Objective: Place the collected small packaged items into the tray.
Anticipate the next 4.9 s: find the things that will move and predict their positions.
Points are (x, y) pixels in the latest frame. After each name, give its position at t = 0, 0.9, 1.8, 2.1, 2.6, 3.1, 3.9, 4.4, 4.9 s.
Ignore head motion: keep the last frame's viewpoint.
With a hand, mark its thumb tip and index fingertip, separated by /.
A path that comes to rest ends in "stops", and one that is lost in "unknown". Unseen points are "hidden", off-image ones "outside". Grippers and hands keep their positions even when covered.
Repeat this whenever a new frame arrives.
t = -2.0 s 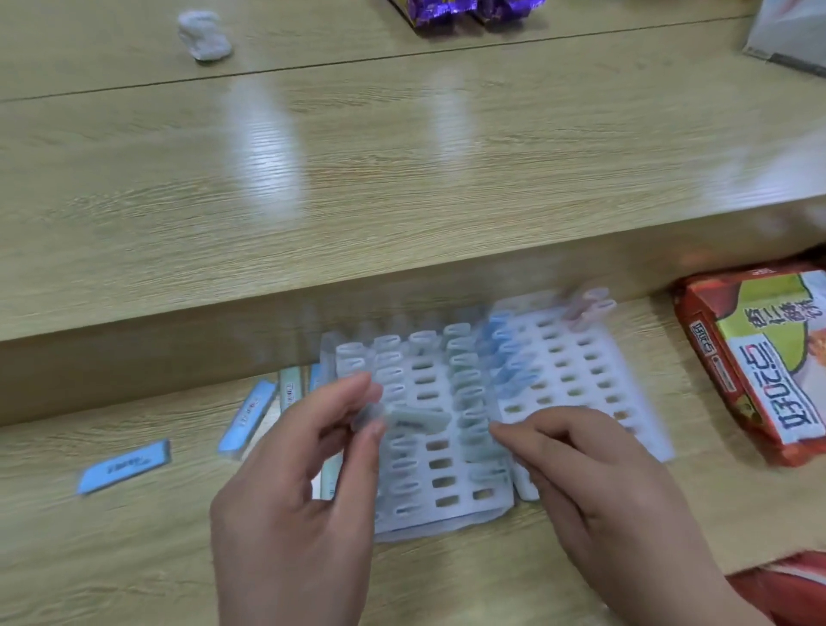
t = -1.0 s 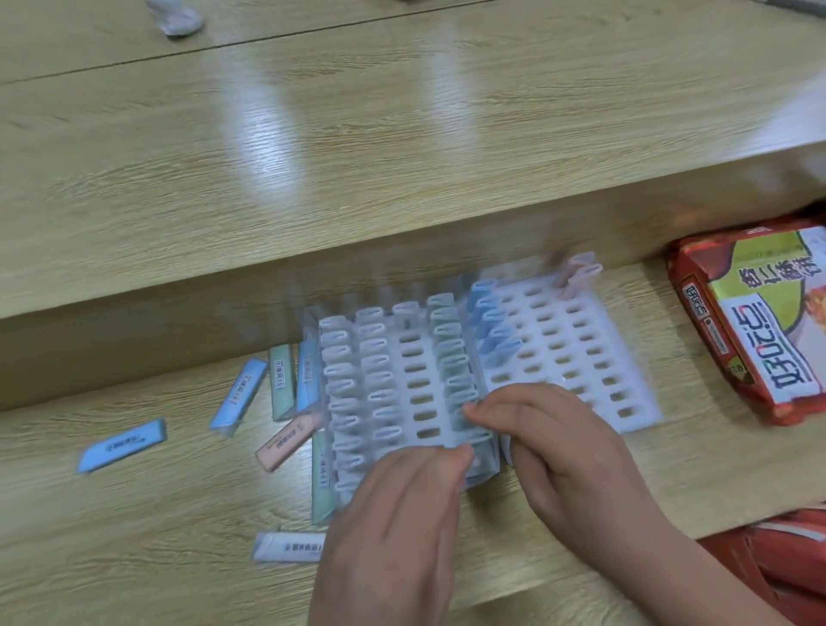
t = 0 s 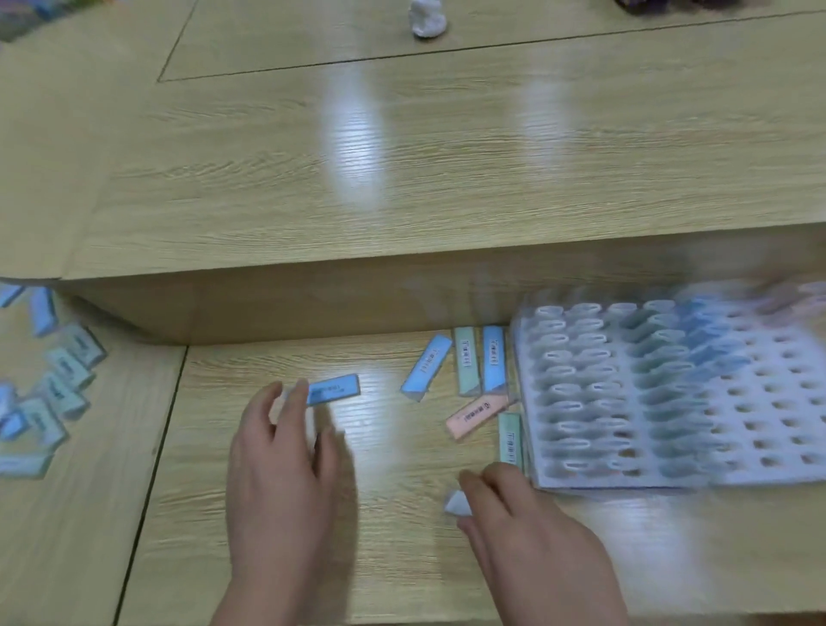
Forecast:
blue wrapped eraser: (325, 390) (706, 365) (750, 375) (719, 355) hidden hidden (719, 387) stops
white wrapped eraser: (465, 505) outside outside outside (666, 298) (624, 320) (626, 329) stops
blue wrapped eraser: (427, 365) (427, 365) (427, 365) (427, 365) (427, 365) (427, 365) (363, 396) (459, 389) (639, 377)
green wrapped eraser: (466, 360) (466, 360) (466, 360) (466, 360) (466, 360) (466, 360) (437, 387) (415, 407) (816, 520)
left hand: (328, 433)/(305, 391) (685, 385)/(733, 328) (740, 378)/(729, 366) (707, 399)/(733, 363) (651, 400)/(642, 377) (608, 416)/(589, 376) (366, 405)/(361, 402) unknown
right hand: (465, 569)/(470, 501) outside outside outside (695, 290)/(690, 269) (648, 316)/(650, 310) (470, 360)/(461, 324) (434, 419)/(419, 393) outside

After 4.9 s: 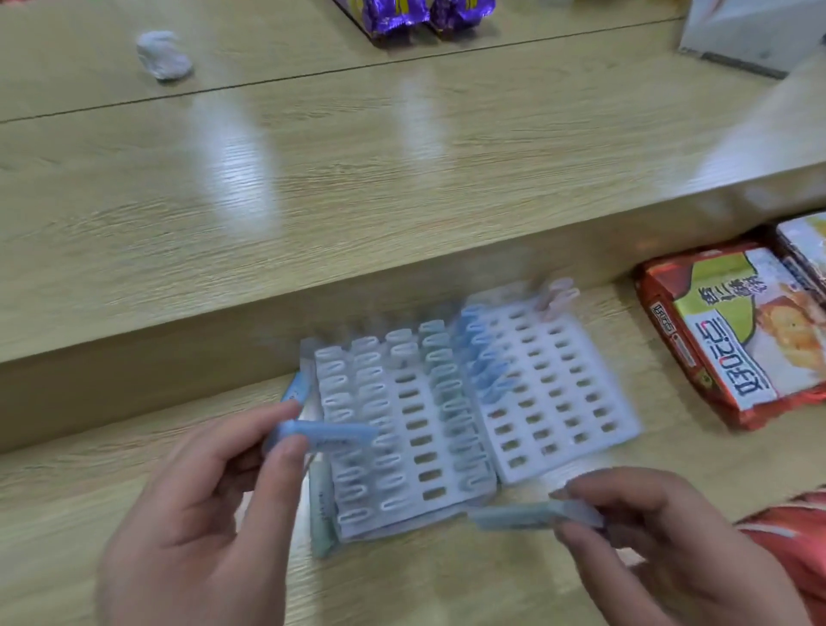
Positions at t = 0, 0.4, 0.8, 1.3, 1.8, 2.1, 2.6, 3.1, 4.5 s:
blue wrapped eraser: (323, 434) (397, 389) (397, 360) (444, 357) (495, 403) (500, 408) stops
green wrapped eraser: (532, 516) (549, 447) (571, 387) (572, 386) (596, 380) (612, 343) (597, 357) (534, 297) (529, 298)
blue wrapped eraser: (296, 391) (296, 391) (296, 391) (296, 391) (296, 391) (296, 391) (296, 391) (296, 391) (258, 415)
green wrapped eraser: (321, 510) (321, 510) (321, 510) (321, 510) (321, 510) (321, 510) (321, 510) (321, 510) (329, 489)
left hand: (300, 448)/(300, 409) (399, 383)/(395, 376) (402, 369)/(404, 353) (440, 353)/(445, 337) (508, 395)/(506, 389) (505, 423)/(508, 417) (516, 407)/(507, 412) (505, 420)/(506, 402) (256, 439)/(250, 427)
right hand: (536, 505)/(540, 482) (572, 444)/(575, 410) (594, 386)/(596, 357) (597, 386)/(597, 358) (615, 376)/(627, 354) (626, 340)/(631, 322) (621, 352)/(612, 339) (553, 286)/(540, 274) (305, 609)/(318, 527)

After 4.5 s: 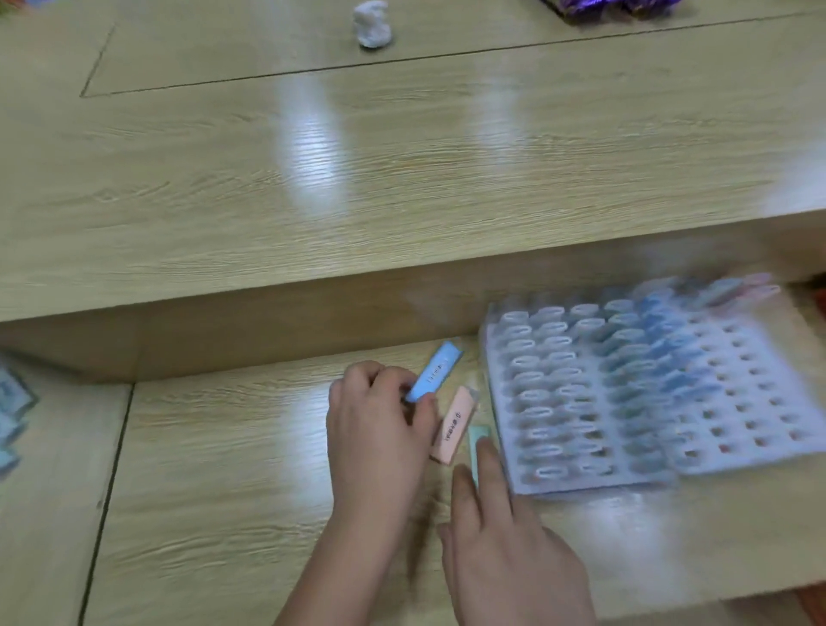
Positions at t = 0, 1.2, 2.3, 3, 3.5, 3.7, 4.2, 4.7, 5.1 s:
blue wrapped eraser: (434, 372) (622, 412) (812, 350) (751, 395) (748, 394) (750, 399) (789, 409) hidden hidden
green wrapped eraser: (480, 454) (805, 458) (730, 306) stops
pink wrapped eraser: (454, 425) (454, 425) (454, 425) (454, 425) (454, 425) (454, 425) (454, 425) (403, 445) (401, 412)
left hand: (422, 395)/(417, 383) (573, 400)/(582, 366) (770, 364)/(781, 331) (714, 397)/(701, 408) (700, 407)/(707, 403) (706, 417)/(714, 415) (693, 482)/(689, 448) outside outside/(308, 616)
right hand: (462, 561)/(477, 487) outside (771, 313)/(760, 289) (775, 312)/(741, 287) (775, 313)/(740, 287) (805, 308)/(754, 289) (806, 411)/outside (411, 426)/(395, 403) (428, 389)/(421, 377)

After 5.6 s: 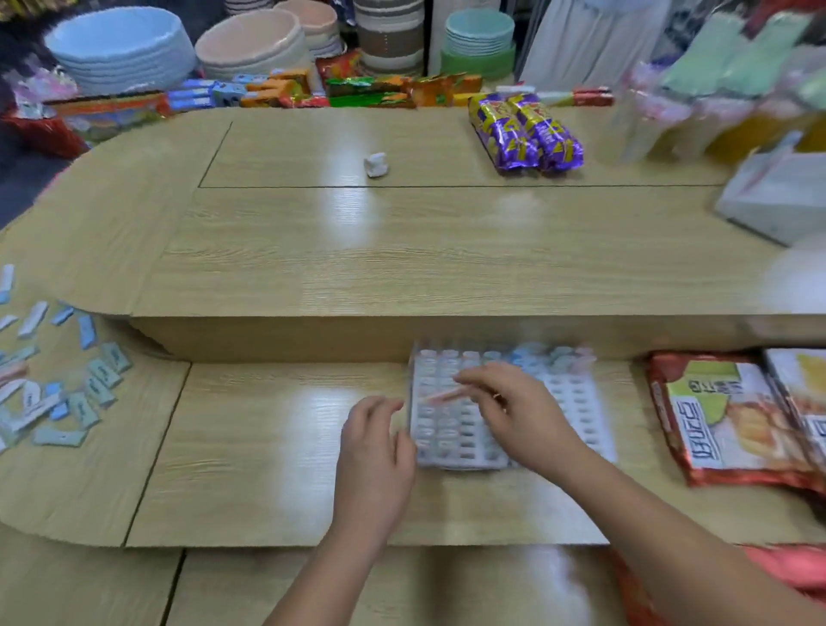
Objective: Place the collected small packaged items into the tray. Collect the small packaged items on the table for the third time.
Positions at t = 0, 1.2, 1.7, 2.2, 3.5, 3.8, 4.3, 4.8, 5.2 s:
pink wrapped eraser: (448, 395) (609, 366) (574, 429) hidden hidden hidden hidden hidden hidden
handful of blue and pink wrapped erasers: hidden hidden hidden hidden (75, 284) (75, 284) (75, 284) (80, 281) (59, 295)
left hand: (401, 432)/(404, 405) (558, 416)/(548, 374) (255, 565)/(238, 518) outside outside outside outside/(31, 334) (48, 304)/(96, 278) (23, 312)/(85, 295)
right hand: (477, 390)/(458, 380) (617, 395)/(598, 362) (365, 508)/(344, 491) outside outside outside outside/(67, 364) (49, 312)/(105, 298) (30, 325)/(77, 301)

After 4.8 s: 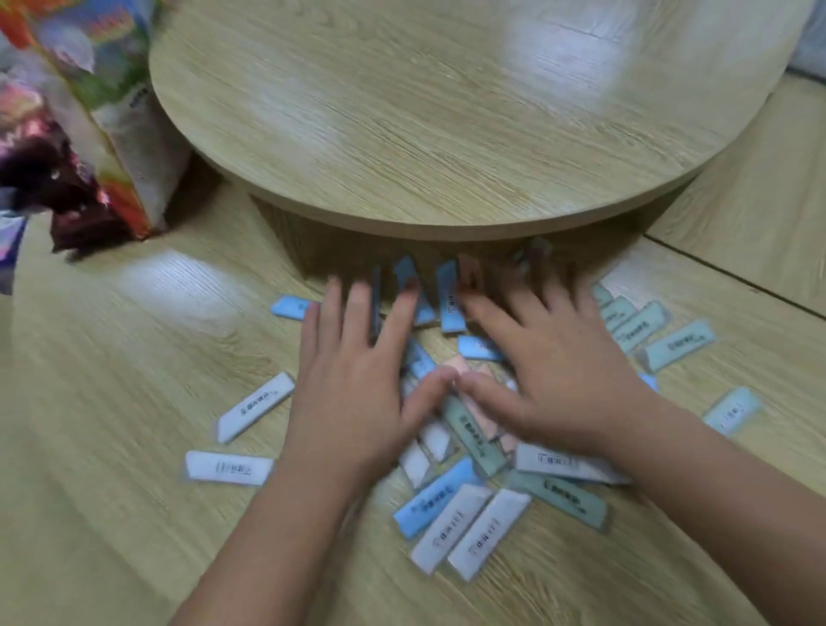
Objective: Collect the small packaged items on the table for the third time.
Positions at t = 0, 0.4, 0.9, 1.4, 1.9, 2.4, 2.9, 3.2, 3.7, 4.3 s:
bunch of pastel wrapped erasers: (632, 342) (632, 342) (632, 342) (611, 367) (606, 388) (576, 372) (579, 370) (545, 350) (437, 376) (360, 433)
handful of green and white wrapped erasers: hidden hidden (582, 462) (578, 463) (559, 445) (520, 400) (528, 398) (534, 397) (546, 393) (546, 393)
handful of blue and pink wrapped erasers: (432, 290) (430, 342) (458, 408) (431, 396) (426, 393) (387, 409) (379, 417) stops
left hand: (446, 360)/(405, 294) (451, 399)/(430, 322) (513, 524)/(457, 395) (598, 538)/(554, 394) (592, 478)/(534, 386) (547, 441)/(486, 381) (612, 358)/(552, 291) (529, 346)/(576, 366) (440, 384)/(523, 390) (340, 342)/(383, 404)
right hand: (458, 370)/(466, 291) (462, 415)/(442, 334) (676, 464)/(651, 310) (626, 440)/(557, 318) (596, 431)/(565, 340) (585, 386)/(571, 343) (576, 387)/(559, 348) (533, 361)/(515, 285) (471, 381)/(442, 307) (481, 398)/(471, 314)

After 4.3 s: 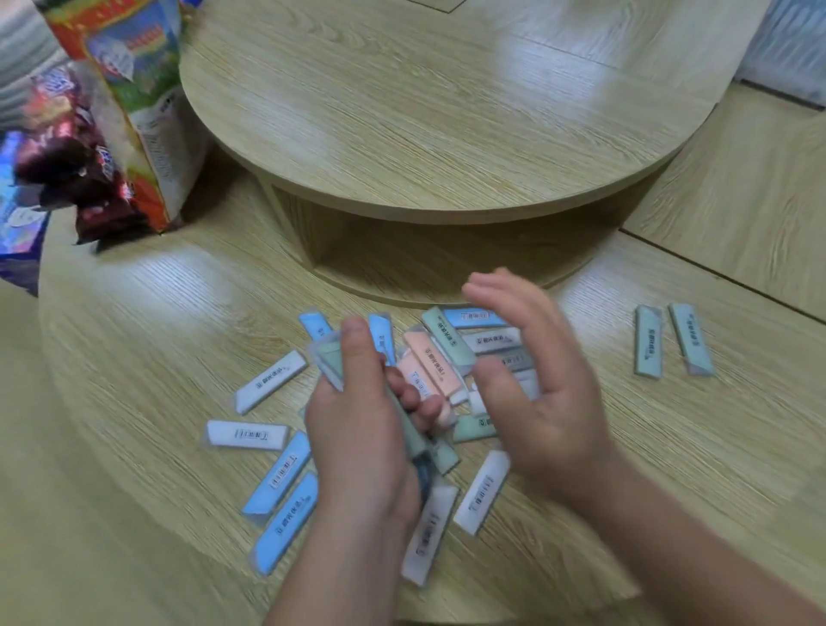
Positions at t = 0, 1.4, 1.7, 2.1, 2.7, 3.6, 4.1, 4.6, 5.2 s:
bunch of pastel wrapped erasers: (368, 394) (431, 431) (424, 426) (413, 417) (442, 357) (180, 431) (255, 427) (284, 391) (286, 374)
handful of green and white wrapped erasers: (484, 351) (458, 350) (459, 351) (492, 337) hidden hidden hidden hidden hidden
handful of blue and pink wrapped erasers: (416, 368) (416, 368) (416, 368) (416, 368) (416, 368) (345, 355) (360, 347) (347, 342) (356, 318)
left hand: (351, 312)/(388, 367) (467, 417)/(472, 410) (453, 402)/(457, 395) (438, 382)/(445, 383) (490, 337)/(483, 318) (175, 378)/(207, 382) (275, 395)/(285, 396) (297, 356)/(303, 358) (305, 340)/(306, 350)
right hand: (473, 353)/(464, 284) (455, 371)/(475, 340) (457, 370)/(476, 341) (466, 339)/(485, 330) (484, 356)/(420, 331) (255, 395)/(371, 289) (320, 379)/(371, 308) (324, 359)/(345, 290) (363, 355)/(344, 288)

